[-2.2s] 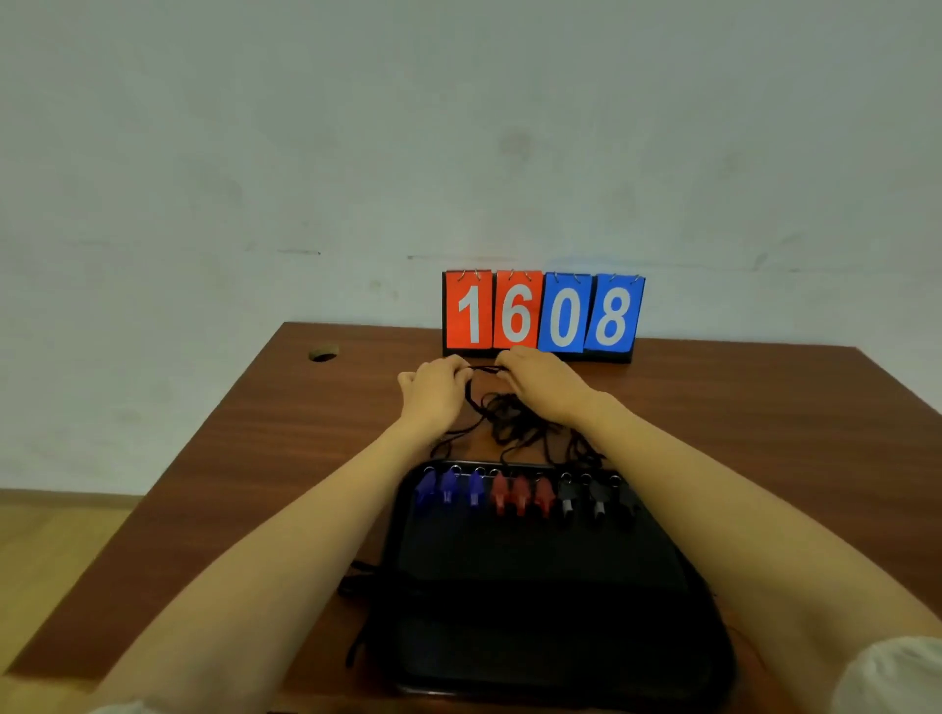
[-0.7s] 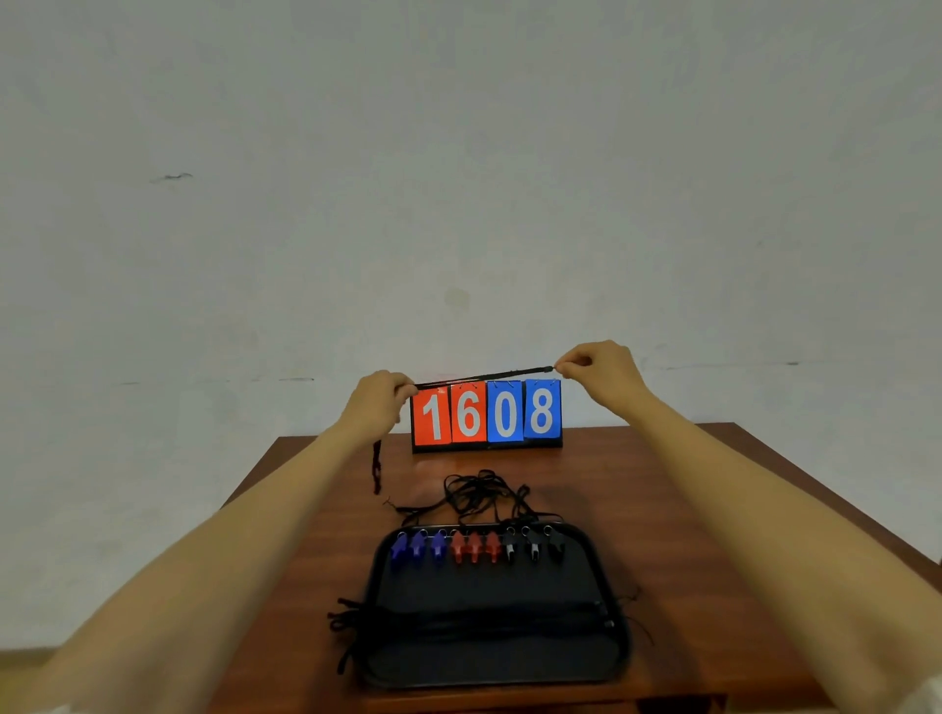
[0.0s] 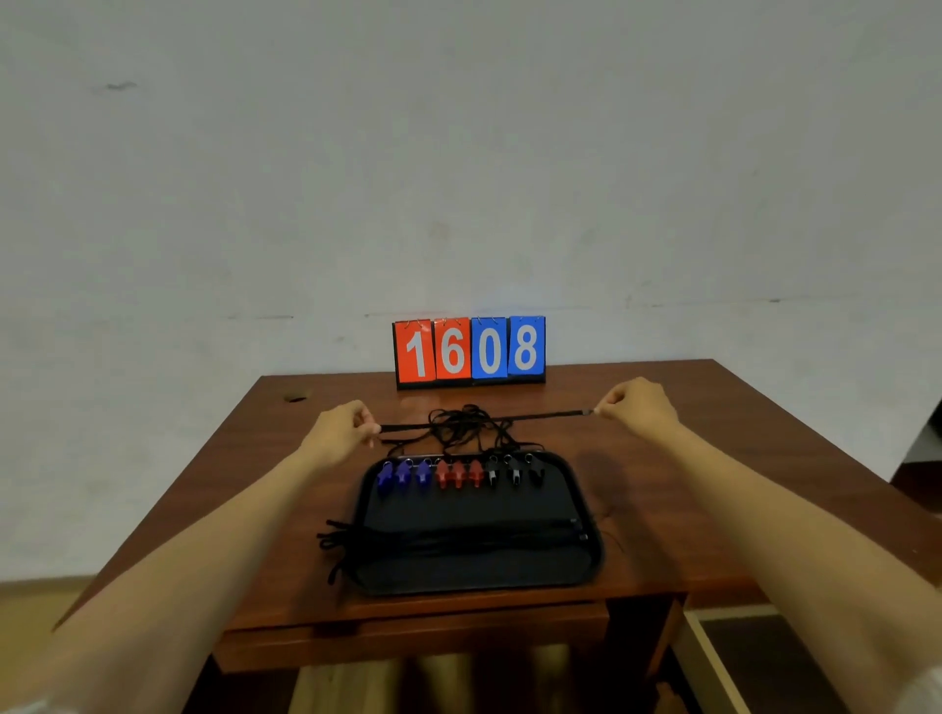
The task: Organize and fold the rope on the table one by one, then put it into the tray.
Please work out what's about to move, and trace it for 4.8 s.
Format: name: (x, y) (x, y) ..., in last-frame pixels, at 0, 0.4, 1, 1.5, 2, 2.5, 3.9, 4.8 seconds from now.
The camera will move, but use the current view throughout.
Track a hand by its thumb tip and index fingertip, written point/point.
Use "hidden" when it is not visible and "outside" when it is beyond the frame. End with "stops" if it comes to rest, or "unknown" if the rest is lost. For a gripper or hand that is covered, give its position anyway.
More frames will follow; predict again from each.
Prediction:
black lanyard rope: (483, 420) (478, 485) (476, 545) (473, 550) (464, 550) (467, 549) hidden hidden
black lanyard rope: hidden hidden hidden hidden hidden hidden (393, 442) (437, 360)
left hand: (377, 425)/(371, 434) (362, 478)/(364, 486) (361, 547)/(363, 550) (362, 555)/(358, 547) (357, 557)/(352, 549) (356, 545)/(358, 537) (373, 433)/(374, 437) (442, 305)/(439, 297)
right hand: (601, 410)/(598, 417) (611, 477)/(605, 492) (603, 536)/(613, 544) (598, 538)/(611, 543) (581, 544)/(586, 537) (580, 547)/(584, 537) (409, 433)/(402, 430) (438, 289)/(432, 293)

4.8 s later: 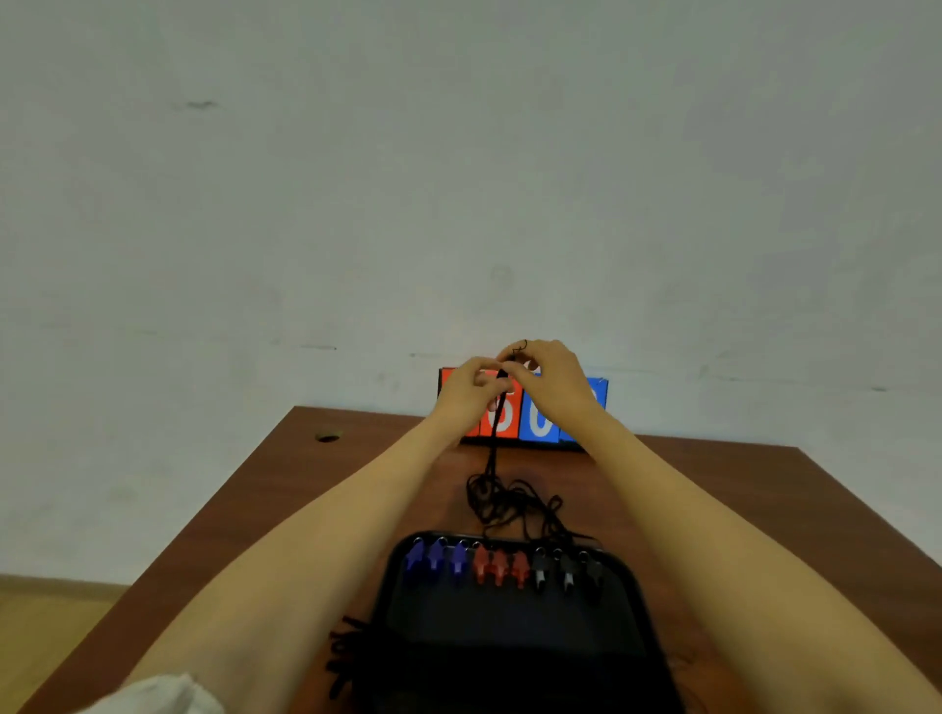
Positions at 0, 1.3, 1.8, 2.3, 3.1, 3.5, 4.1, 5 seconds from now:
black lanyard rope: (493, 442) (503, 453) (502, 554) (502, 627) (505, 654) (510, 656) hidden hidden
left hand: (506, 379)/(502, 367) (372, 457)/(374, 462) (361, 534)/(360, 539) (355, 589)/(358, 597) (358, 625)/(363, 625) (395, 633)/(401, 615) (484, 526)/(486, 516) (475, 515)/(466, 507)
right hand: (505, 362)/(497, 364) (648, 440)/(647, 452) (658, 558)/(664, 585) (672, 649)/(681, 666) (677, 675)/(684, 682) (668, 666)/(667, 645) (554, 536)/(550, 517) (510, 501)/(513, 505)

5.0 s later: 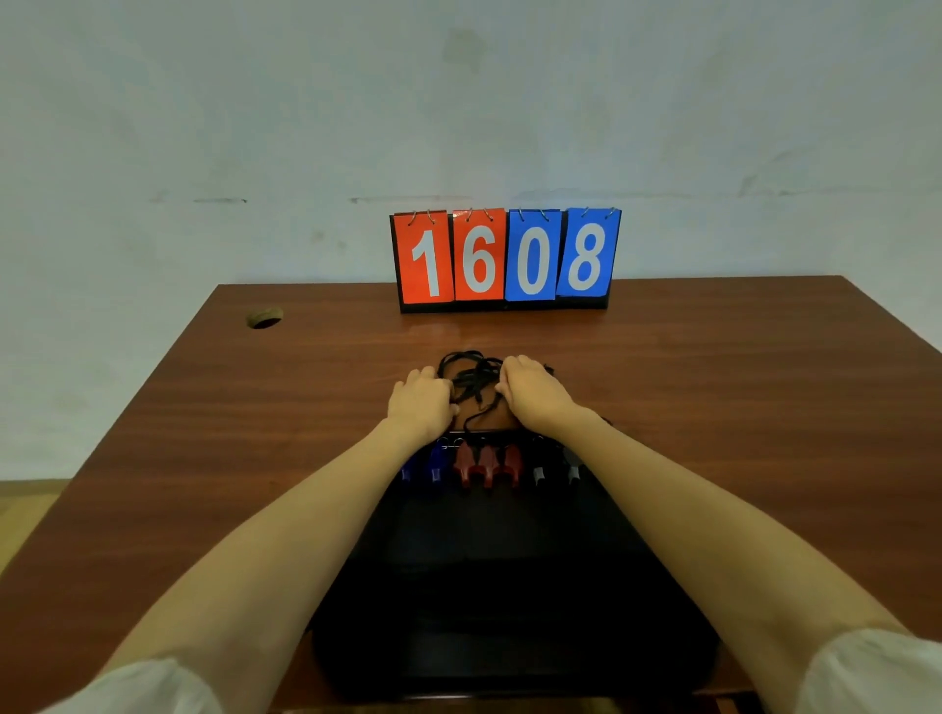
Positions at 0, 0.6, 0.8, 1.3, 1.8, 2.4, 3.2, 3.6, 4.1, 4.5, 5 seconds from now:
black lanyard rope: (492, 384) (502, 381) (510, 375) (506, 384) (511, 242) (511, 182) (529, 226) (565, 197) (504, 273) (511, 297) (602, 272)
black lanyard rope: hidden hidden hidden hidden hidden hidden (487, 373) (439, 350) (455, 355) (469, 343) (484, 285)
left hand: (457, 402)/(446, 392) (432, 413)/(432, 397) (480, 362)/(471, 325) (496, 301)/(490, 308) (494, 248)/(492, 265) (410, 223)/(402, 228) (489, 247)/(482, 253) (449, 286)/(438, 297) (493, 242)/(492, 250) (506, 230)/(507, 234) (451, 172)/(454, 181)
right hand: (498, 382)/(503, 385) (506, 357)/(504, 362) (514, 342)/(508, 348) (559, 330)/(546, 280) (628, 160)/(613, 176) (817, 84)/(773, 104) (579, 212)/(556, 245) (639, 181)/(623, 180) (560, 308)/(559, 209) (503, 243)/(510, 269) (611, 223)/(591, 251)

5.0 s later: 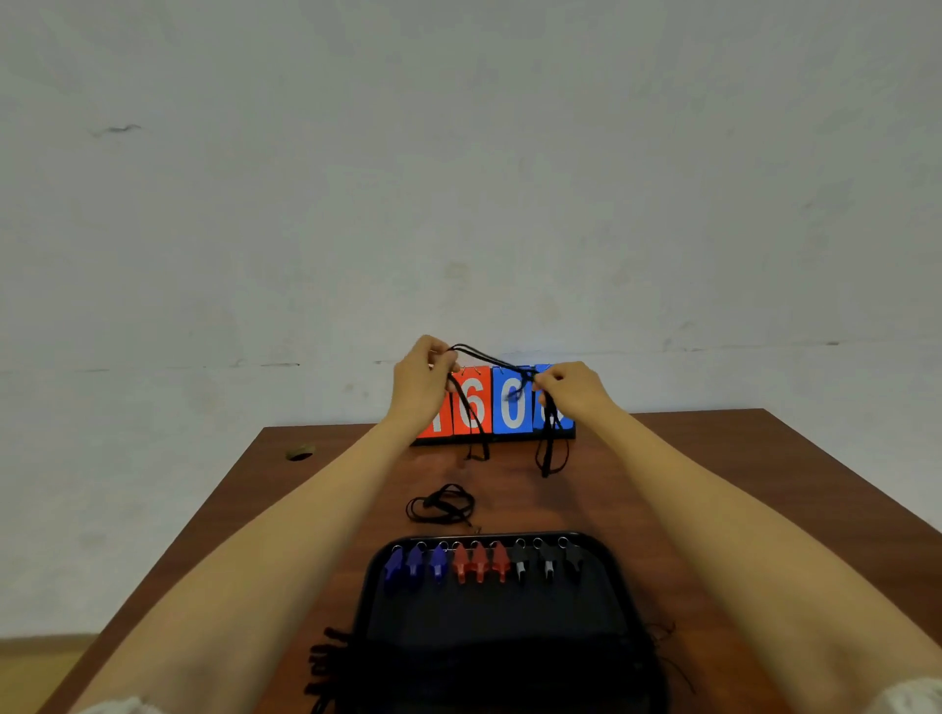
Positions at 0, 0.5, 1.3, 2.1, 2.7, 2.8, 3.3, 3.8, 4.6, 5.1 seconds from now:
black lanyard rope: (542, 405) (593, 450) (528, 468) (456, 358) (502, 549) (496, 577) (505, 659) (504, 659) (499, 659) hidden
black lanyard rope: (468, 414) (396, 478) (392, 502) stops
left hand: (448, 352)/(450, 356) (444, 417)/(434, 391) (464, 459)/(457, 437) (412, 362)/(428, 378) (379, 566)/(379, 568) (368, 583)/(374, 579) (377, 643)/(372, 651) (372, 656)/(367, 657) (451, 689)/(450, 655) (418, 549)/(415, 541)
right hand: (546, 376)/(536, 392) (582, 394)/(573, 410) (549, 391)/(527, 389) (624, 323)/(614, 326) (650, 538)/(643, 549) (647, 569)/(647, 583) (670, 657)/(676, 673) (659, 664)/(666, 682) (589, 684)/(585, 661) (473, 544)/(475, 536)

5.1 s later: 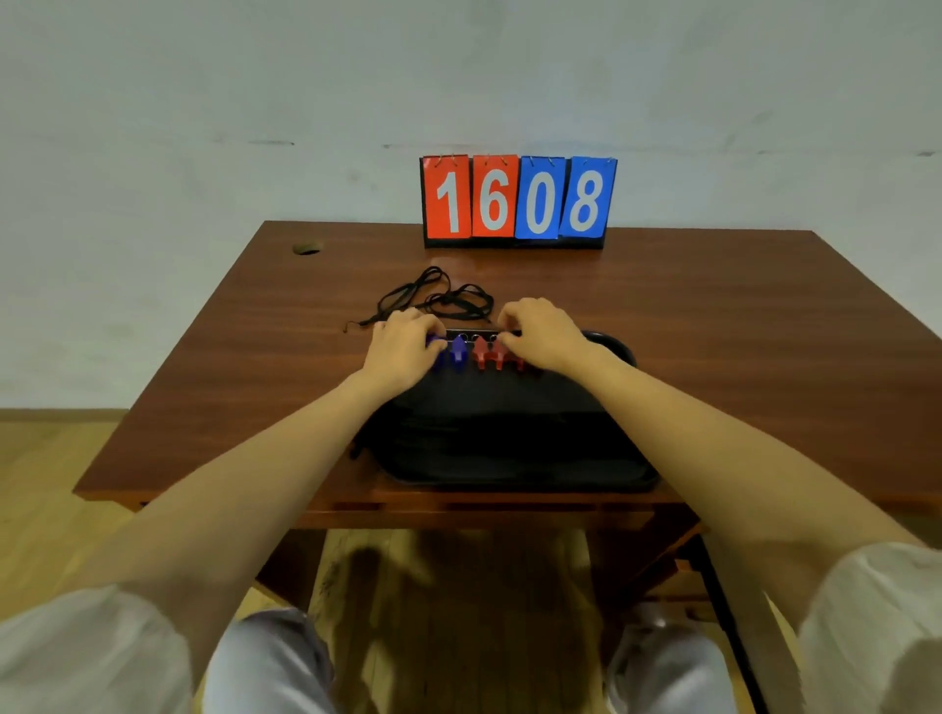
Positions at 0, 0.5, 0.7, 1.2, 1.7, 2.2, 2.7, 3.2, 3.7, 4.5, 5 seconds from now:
black lanyard rope: (462, 303) (471, 301) (480, 301) (476, 219) (542, 104) (542, 242) (518, 385) (522, 427) (522, 427) (523, 428) hidden
left hand: (443, 336)/(440, 329) (447, 299)/(456, 282) (472, 304)/(478, 285) (460, 233)/(459, 244) (411, 131)/(415, 144) (403, 235)/(402, 246) (376, 372)/(381, 376) (389, 412)/(389, 420) (395, 419)/(395, 420) (454, 432)/(454, 410) (378, 322)/(380, 310)
right hand: (500, 333)/(501, 328) (484, 322)/(497, 318) (491, 304)/(497, 308) (561, 157)/(548, 139) (755, 38)/(734, 41) (721, 221)/(722, 236) (671, 376)/(691, 390) (665, 421)/(681, 425) (667, 424)/(680, 427) (612, 425)/(610, 416) (455, 317)/(450, 309)

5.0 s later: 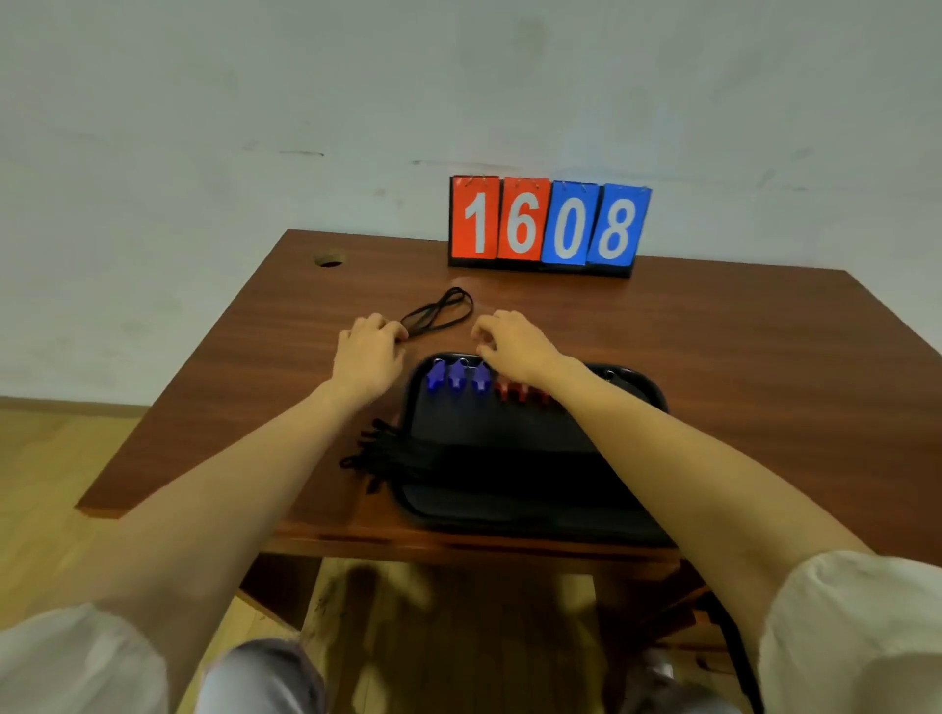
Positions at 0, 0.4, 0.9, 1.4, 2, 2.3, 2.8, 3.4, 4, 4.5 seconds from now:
black lanyard rope: (436, 312) (434, 309) (433, 299) (453, 308) (478, 111) (535, 137) (551, 244) (544, 393) (538, 460) (541, 459)
left hand: (400, 344)/(402, 331) (390, 340)/(382, 336) (394, 331)/(391, 334) (443, 277)/(428, 240) (425, 105)/(429, 115) (385, 133)/(394, 141) (395, 232)/(390, 247) (408, 384)/(399, 396) (399, 434)/(394, 442) (408, 445)/(402, 440)
right hand: (481, 344)/(474, 335) (421, 337)/(398, 329) (402, 320)/(400, 335) (473, 239)/(450, 242) (667, 72)/(662, 85) (713, 108)/(705, 117) (741, 238)/(741, 249) (728, 401)/(714, 408) (702, 472)/(707, 482) (711, 478)/(704, 469)

